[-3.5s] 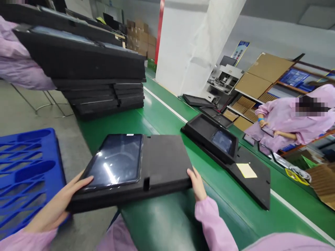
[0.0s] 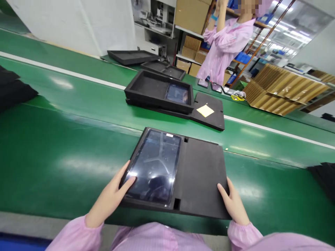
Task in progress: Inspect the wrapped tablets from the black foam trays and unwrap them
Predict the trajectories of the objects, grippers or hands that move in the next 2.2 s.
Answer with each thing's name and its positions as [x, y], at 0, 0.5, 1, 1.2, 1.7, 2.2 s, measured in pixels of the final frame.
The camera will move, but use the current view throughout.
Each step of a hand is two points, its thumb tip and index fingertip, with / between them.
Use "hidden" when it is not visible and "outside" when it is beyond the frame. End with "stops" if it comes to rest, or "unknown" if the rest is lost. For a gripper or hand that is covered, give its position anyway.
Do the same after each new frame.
black foam tray: [178, 174] [181, 173] [180, 171] [180, 170] [180, 169] [177, 166]
gray tablet: [154, 167] [157, 166] [159, 167] [160, 162] [159, 161] [156, 159]
clear plastic wrap: [154, 167] [157, 166] [159, 167] [160, 162] [159, 161] [156, 159]
left hand: [132, 172]/[130, 161] [116, 181]/[130, 172] [114, 178]/[122, 168] [116, 172]/[127, 166] [119, 173]/[127, 169] [138, 188]/[136, 194]
right hand: [218, 182]/[220, 174] [218, 182]/[223, 173] [218, 180]/[224, 174] [216, 174]/[221, 169] [215, 174]/[221, 168] [203, 171]/[207, 158]

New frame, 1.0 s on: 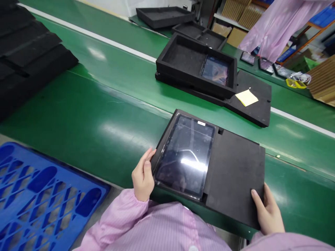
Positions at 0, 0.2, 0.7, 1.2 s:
left hand: [146, 159]/[152, 149] [148, 154]/[156, 148] [150, 155]/[156, 151] [170, 176]/[166, 179]
right hand: [251, 185]/[255, 177] [251, 179]/[254, 172] [251, 179]/[254, 171] [241, 175]/[246, 160]

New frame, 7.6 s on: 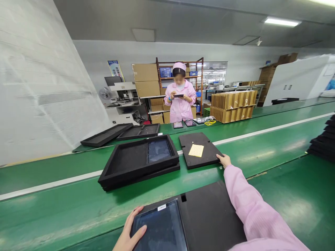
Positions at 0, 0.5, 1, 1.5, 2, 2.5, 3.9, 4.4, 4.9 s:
gray tablet: [159, 231] [159, 231] [159, 231] outside outside hidden outside hidden hidden
black foam lid with yellow note: [200, 149] [195, 154] [194, 155] [197, 157] stops
clear plastic wrap: [159, 231] [159, 231] [159, 231] outside outside hidden outside outside hidden
left hand: [139, 223]/[141, 210] [142, 223]/[142, 209] [144, 223]/[144, 207] outside outside/[127, 242] [149, 194]/[158, 201] unknown
right hand: [213, 151]/[214, 152] [211, 157]/[211, 158] [211, 156]/[213, 156] outside/[185, 250] outside/[186, 236] outside outside/[164, 227] outside outside

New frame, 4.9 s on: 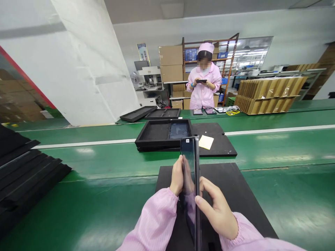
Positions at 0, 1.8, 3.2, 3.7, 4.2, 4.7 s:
gray tablet: [191, 188] [201, 191] [205, 174] [208, 174] [204, 180] [202, 193]
clear plastic wrap: [192, 188] [202, 191] [206, 174] [209, 174] [205, 180] [203, 193]
right hand: [194, 195]/[202, 203] [227, 180]/[212, 189] [220, 182]/[218, 189] [221, 182]/[220, 189] [216, 187]/[218, 196] [212, 206]/[217, 211]

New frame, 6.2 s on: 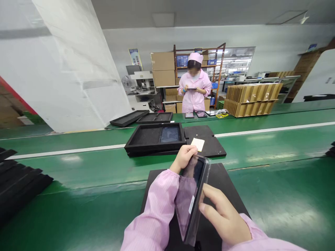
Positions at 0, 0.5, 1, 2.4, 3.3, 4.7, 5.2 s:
gray tablet: [192, 197] [198, 201] [188, 196] [191, 201] [191, 208] [194, 208] [193, 210]
clear plastic wrap: [193, 197] [198, 201] [189, 196] [192, 200] [193, 208] stops
left hand: [199, 147]/[190, 156] [189, 150]/[185, 158] [182, 140]/[185, 152] [183, 141]/[181, 153] [188, 146]/[190, 159] [201, 186]/[198, 160] [197, 185]/[197, 164]
right hand: [200, 203]/[202, 210] [205, 193]/[213, 209] outside outside [197, 214]/[206, 226] [194, 226]/[205, 233] [196, 229]/[206, 237]

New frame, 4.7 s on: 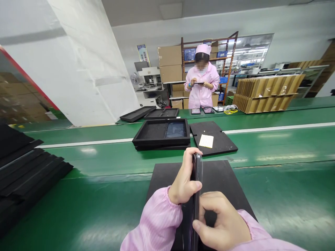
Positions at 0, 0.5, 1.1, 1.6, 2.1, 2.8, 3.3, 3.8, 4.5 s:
gray tablet: [194, 202] [194, 203] [193, 205] [173, 207] [182, 195] [175, 191] [177, 190] [177, 193] [173, 184]
clear plastic wrap: [195, 202] [195, 203] [193, 205] [173, 207] [182, 195] [175, 191] hidden hidden [176, 198]
left hand: [202, 180]/[201, 156] [198, 180]/[199, 159] [198, 178]/[197, 165] [163, 169]/[167, 160] [157, 201]/[171, 178] [162, 212]/[169, 185] [161, 213]/[170, 186] [162, 208]/[168, 187] [160, 198]/[165, 181]
right hand: [195, 218]/[205, 227] [196, 222]/[205, 231] [192, 230]/[205, 236] [187, 201]/[188, 185] [190, 185]/[192, 182] [185, 194]/[184, 197] unknown

